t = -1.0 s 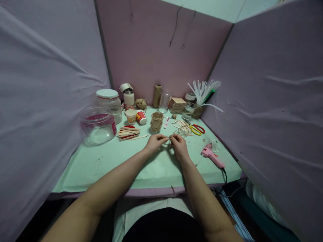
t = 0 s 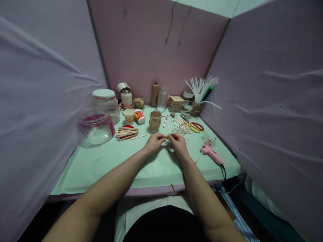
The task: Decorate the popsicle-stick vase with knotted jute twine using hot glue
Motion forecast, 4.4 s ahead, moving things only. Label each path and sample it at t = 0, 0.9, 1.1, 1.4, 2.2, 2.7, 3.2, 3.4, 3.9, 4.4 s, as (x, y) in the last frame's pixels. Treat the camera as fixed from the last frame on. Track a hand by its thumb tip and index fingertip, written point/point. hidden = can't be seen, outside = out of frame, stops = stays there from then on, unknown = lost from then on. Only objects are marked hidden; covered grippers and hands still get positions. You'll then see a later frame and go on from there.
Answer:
right hand: (169, 135)/(168, 137) (173, 132)/(171, 133) (172, 134)/(169, 130) (170, 134)/(168, 136) (175, 134)/(174, 136) (177, 133)/(175, 135) (177, 135)/(176, 131) (175, 136)/(174, 128) (167, 135)/(166, 135) (169, 134)/(169, 136)

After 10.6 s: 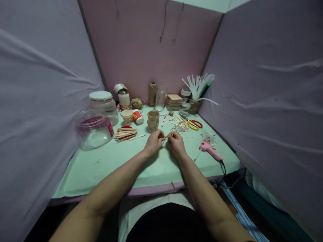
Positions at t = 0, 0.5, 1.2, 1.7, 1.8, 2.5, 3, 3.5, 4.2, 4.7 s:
right hand: (167, 134)/(168, 136) (166, 134)/(167, 135) (164, 136)/(164, 138) (166, 135)/(166, 135) (166, 136)/(166, 132) (168, 134)/(168, 137) (167, 134)/(167, 136) (169, 131)/(167, 132) (170, 134)/(168, 136) (175, 133)/(173, 135)

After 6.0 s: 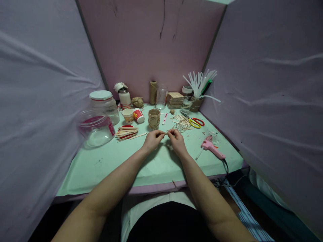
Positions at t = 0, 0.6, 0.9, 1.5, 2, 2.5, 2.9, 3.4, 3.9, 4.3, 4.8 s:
left hand: (165, 134)/(166, 135) (167, 136)/(167, 137) (166, 135)/(165, 137) (165, 134)/(165, 137) (165, 133)/(165, 136) (165, 132)/(166, 134) (165, 134)/(166, 136) (165, 134)/(164, 136) (165, 133)/(164, 136) (168, 135)/(165, 134) (169, 139)/(166, 137)

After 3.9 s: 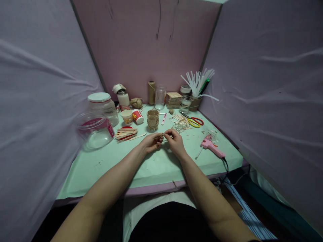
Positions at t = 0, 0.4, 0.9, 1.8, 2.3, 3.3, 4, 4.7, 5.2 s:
left hand: (163, 134)/(162, 136) (167, 135)/(164, 134) (168, 139)/(165, 138) (164, 136)/(162, 134) stops
right hand: (165, 134)/(165, 135) (165, 133)/(166, 135) (170, 130)/(172, 136) (165, 135)/(166, 137) (166, 135)/(167, 135) (167, 133)/(167, 137) (165, 135)/(164, 138) (166, 134)/(166, 137) (167, 133)/(168, 131)

